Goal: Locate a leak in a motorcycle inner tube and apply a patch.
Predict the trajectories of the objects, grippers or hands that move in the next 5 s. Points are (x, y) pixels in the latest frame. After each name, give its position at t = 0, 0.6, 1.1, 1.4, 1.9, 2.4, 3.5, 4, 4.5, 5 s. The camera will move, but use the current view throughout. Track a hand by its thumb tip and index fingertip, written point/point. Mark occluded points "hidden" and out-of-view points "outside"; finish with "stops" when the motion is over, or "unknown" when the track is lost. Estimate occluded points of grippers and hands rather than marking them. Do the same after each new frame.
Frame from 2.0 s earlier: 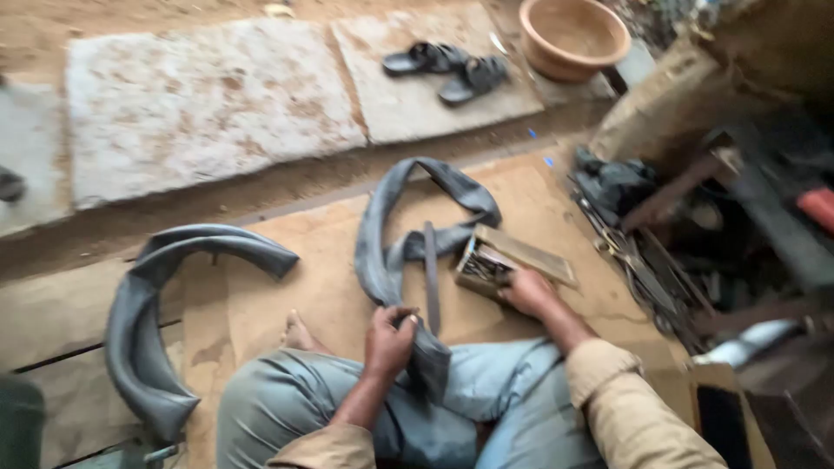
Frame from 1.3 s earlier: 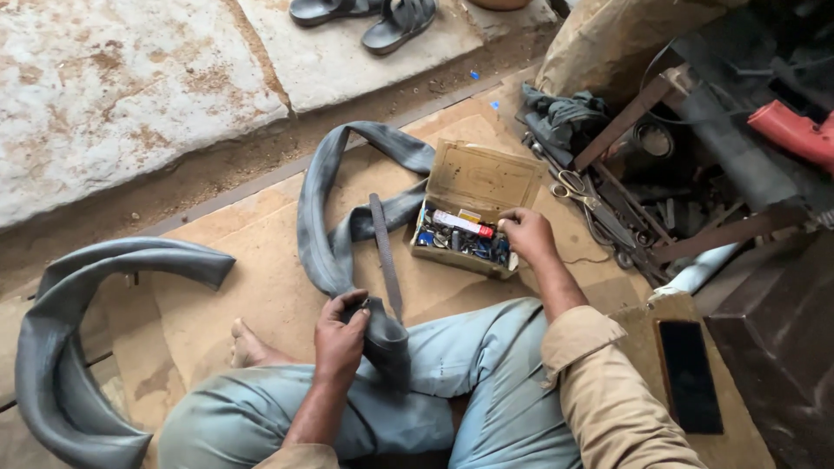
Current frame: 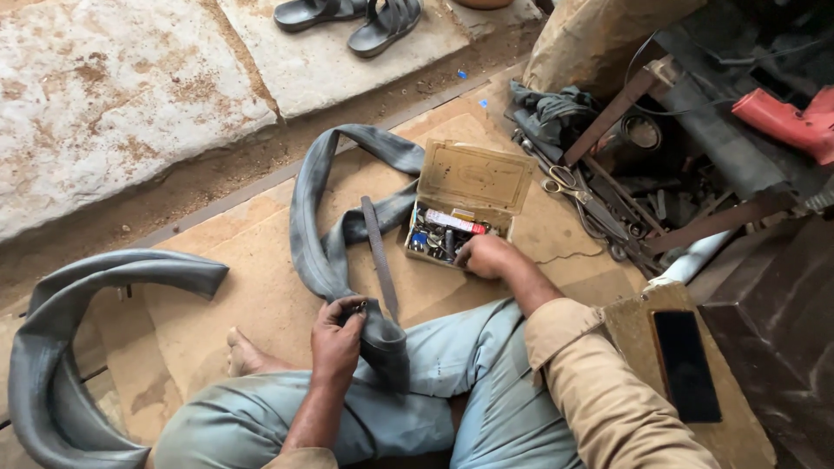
small white glue tube: hidden hidden hidden hidden hidden hidden (454, 228) (402, 286) (474, 234) (507, 208)
right hand: (472, 266)/(456, 262) (493, 222)/(488, 212) (505, 209)/(507, 203) (506, 210)/(507, 207) (511, 211)/(511, 208) (496, 223)/(493, 217) (469, 224)/(467, 223) (414, 278)/(413, 279) (480, 225)/(486, 221) (516, 208)/(518, 203)

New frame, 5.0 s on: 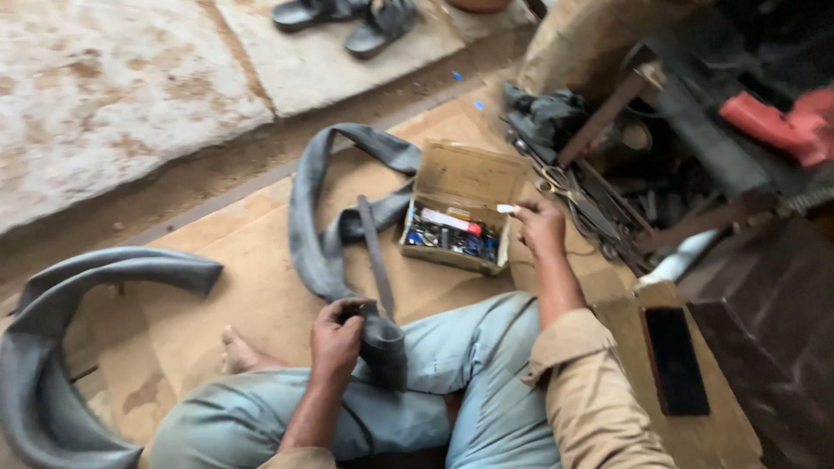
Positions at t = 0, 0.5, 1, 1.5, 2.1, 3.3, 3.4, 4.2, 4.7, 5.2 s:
grey looped inner tube: (310, 261) (316, 245) (293, 304) stops
small white glue tube: (507, 208) (501, 207) (423, 256) (392, 292) (384, 291) (385, 298) (384, 294) (381, 296) (362, 271) (362, 263)
left hand: (358, 319)/(366, 304) (357, 311)/(361, 299) (367, 303)/(341, 280) (377, 289)/(375, 290) (375, 285)/(374, 298) (379, 286)/(374, 290) (382, 280)/(376, 287) (370, 284)/(371, 289) (351, 265)/(361, 280) (355, 249)/(351, 265)
right hand: (516, 208)/(518, 203) (510, 203)/(511, 200) (433, 255)/(433, 253) (404, 287)/(401, 283) (395, 293)/(395, 293) (390, 303)/(384, 313) (395, 300)/(393, 315) (388, 306)/(391, 303) (408, 290)/(409, 283) (415, 296)/(423, 291)

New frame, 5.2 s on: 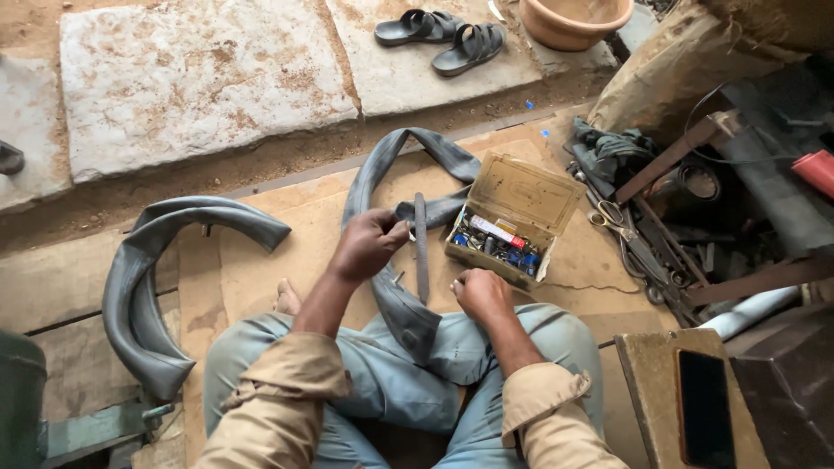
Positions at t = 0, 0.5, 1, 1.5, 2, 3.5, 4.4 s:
grey looped inner tube: (357, 208) (357, 208) (357, 208) (357, 208) (357, 208) (241, 251) (238, 252)
small white glue tube: (410, 236) (413, 223) (429, 234) (444, 244) (456, 252) (409, 256) (394, 258)
left hand: (407, 222)/(401, 237) (414, 214)/(405, 214) (408, 208)/(402, 210) (430, 231)/(419, 230) (405, 234)/(399, 236) (388, 284)/(393, 243) (390, 284)/(395, 243)
right hand: (451, 285)/(459, 284) (453, 283)/(457, 282) (454, 281)/(459, 281) (446, 261)/(440, 252) (453, 256)/(452, 254) (413, 256)/(411, 255) (396, 259)/(399, 253)

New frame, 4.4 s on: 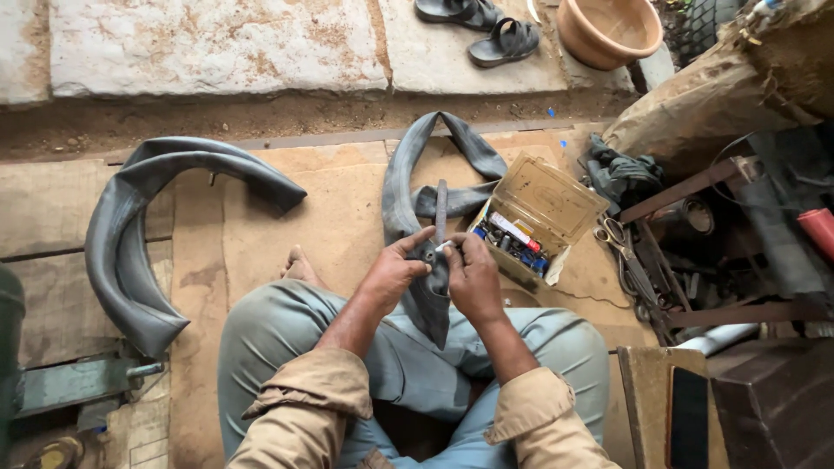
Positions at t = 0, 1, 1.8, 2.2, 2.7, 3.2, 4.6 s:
small white glue tube: (444, 246) (453, 262) (444, 269) (441, 265) (431, 274) (437, 260) (431, 255)
left hand: (429, 271)/(436, 230) (429, 254)/(431, 242) (431, 262)/(434, 244) (430, 256)/(435, 246) (417, 242)/(421, 252) (411, 240)/(419, 245) (416, 241)/(423, 243)
right hand: (447, 248)/(450, 242) (458, 260)/(458, 258) (451, 265)/(448, 258) (447, 267)/(444, 259) (435, 277)/(431, 272) (440, 264)/(439, 258) (439, 262)/(438, 252)

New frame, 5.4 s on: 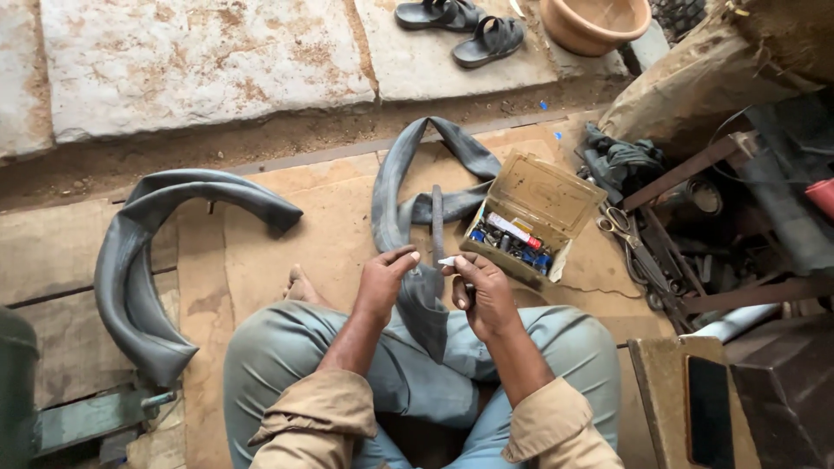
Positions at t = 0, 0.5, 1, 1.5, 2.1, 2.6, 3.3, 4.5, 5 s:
small white glue tube: (448, 262) (447, 257) (445, 261) (419, 248) (427, 252) (428, 254) (431, 265) (440, 277) (441, 275)
thin metal needle tool: hidden hidden hidden hidden hidden hidden (502, 258) (482, 263) (480, 263)
left hand: (415, 257)/(417, 248) (411, 255)/(411, 248) (449, 272)/(443, 251) (425, 252)/(425, 249) (432, 255)/(426, 252) (431, 255)/(426, 251) (432, 270)/(430, 266) (441, 282)/(440, 278) (441, 283)/(439, 279)
right hand: (462, 259)/(451, 264) (464, 260)/(454, 257) (458, 263)/(449, 265) (486, 249)/(479, 242) (492, 241)/(497, 234) (511, 224)/(512, 221) (506, 254)/(489, 256) (475, 266)/(468, 263) (470, 266)/(466, 263)

